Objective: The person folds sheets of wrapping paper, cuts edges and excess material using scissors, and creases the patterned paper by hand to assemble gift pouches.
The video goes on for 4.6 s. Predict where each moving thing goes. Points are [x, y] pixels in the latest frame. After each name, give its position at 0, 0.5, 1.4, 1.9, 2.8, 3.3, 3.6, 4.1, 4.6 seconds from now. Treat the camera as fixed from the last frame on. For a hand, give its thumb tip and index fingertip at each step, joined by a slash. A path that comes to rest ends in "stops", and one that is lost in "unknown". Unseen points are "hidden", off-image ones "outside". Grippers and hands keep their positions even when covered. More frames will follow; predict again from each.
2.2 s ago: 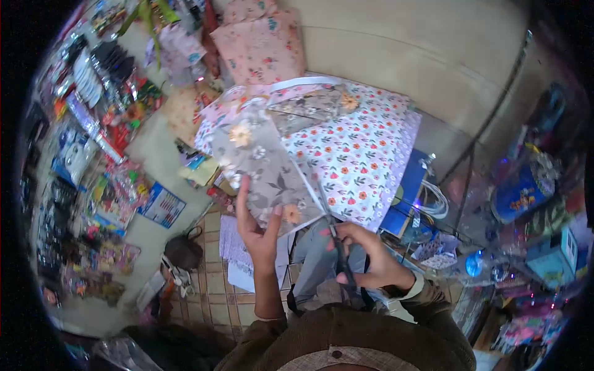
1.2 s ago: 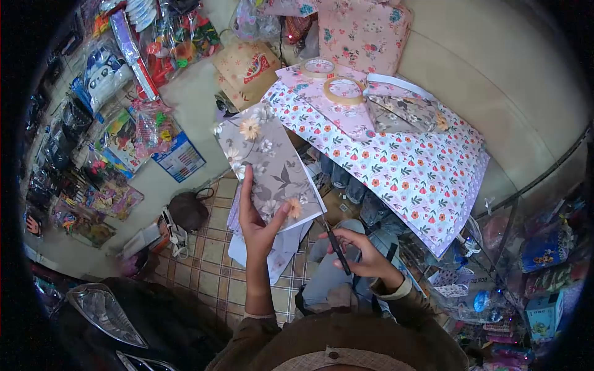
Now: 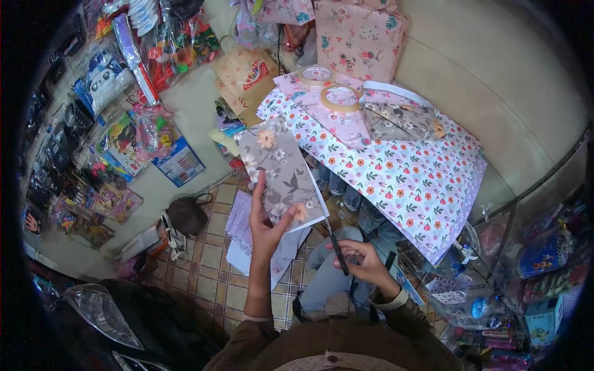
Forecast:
folded grey floral wrapping paper: [281, 174] [279, 186] [277, 201] [287, 211] [288, 211] [287, 214] [288, 215] [291, 220] [290, 221]
black-handled scissors: [333, 237] [327, 239] [327, 242] [331, 247] [327, 237] [326, 235] [325, 236] [324, 233] [322, 232]
left hand: [296, 209]/[262, 173] [293, 218]/[261, 184] [271, 210]/[260, 192] [292, 220]/[276, 195] [294, 222]/[281, 197] [295, 224]/[282, 199] [295, 225]/[282, 200] [299, 230]/[286, 205] [298, 230]/[286, 205]
right hand: [335, 265]/[330, 246] [327, 263]/[321, 246] [332, 267]/[327, 252] [333, 272]/[333, 259] [325, 260]/[322, 244] [325, 257]/[324, 245] [324, 257]/[324, 246] [321, 253]/[322, 241] [321, 253]/[319, 240]

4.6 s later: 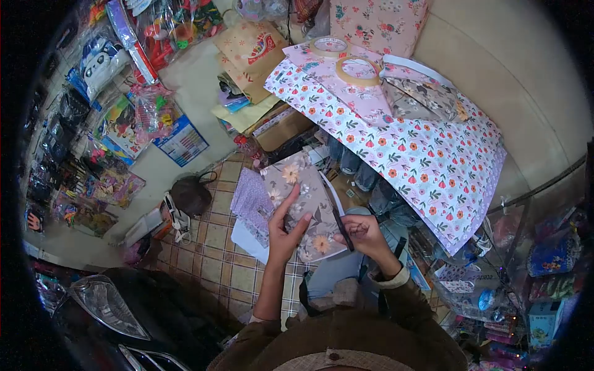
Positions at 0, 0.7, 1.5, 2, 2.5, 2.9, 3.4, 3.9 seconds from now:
folded grey floral wrapping paper: [303, 205] [302, 208] [307, 216] [307, 216] [314, 220] [291, 216] [265, 213] [272, 207]
black-handled scissors: [337, 216] [334, 212] [334, 212] [333, 211] [334, 206] [313, 206] [300, 188] [307, 183]
left hand: [311, 216]/[298, 188] [290, 202]/[282, 182] [302, 211]/[288, 185] [303, 211]/[288, 185] [309, 216]/[295, 190] [288, 211]/[272, 189] [259, 213]/[250, 198] [259, 218]/[244, 207]
right hand: [335, 239]/[333, 225] [336, 237]/[332, 221] [337, 233]/[333, 225] [335, 231]/[334, 228] [336, 227]/[331, 220] [311, 218]/[309, 213] [299, 208]/[297, 199] [304, 212]/[300, 198]

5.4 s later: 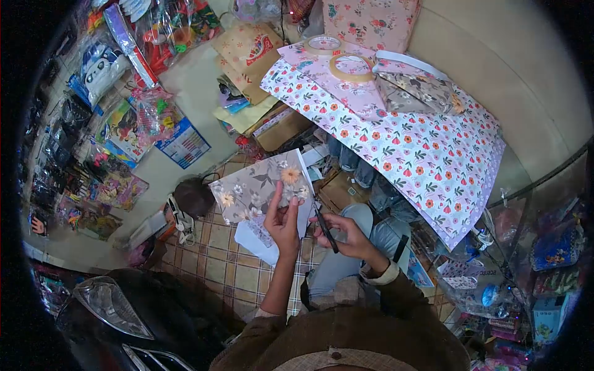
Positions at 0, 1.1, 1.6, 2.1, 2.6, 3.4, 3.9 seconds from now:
folded grey floral wrapping paper: [263, 186] [260, 187] [266, 188] [265, 190] [267, 193] [262, 198] [250, 188]
black-handled scissors: [319, 217] [318, 216] [320, 214] [318, 214] [319, 212] [307, 207] [288, 191]
left hand: [294, 199]/[278, 182] [290, 198]/[274, 182] [296, 201]/[279, 185] [294, 202]/[279, 186] [299, 206]/[284, 190] [290, 207]/[277, 192] [273, 195]/[261, 183]
right hand: [318, 241]/[312, 220] [317, 240]/[313, 225] [318, 237]/[315, 222] [317, 237]/[313, 224] [318, 235]/[314, 220] [309, 229]/[304, 217] [288, 211]/[286, 206]

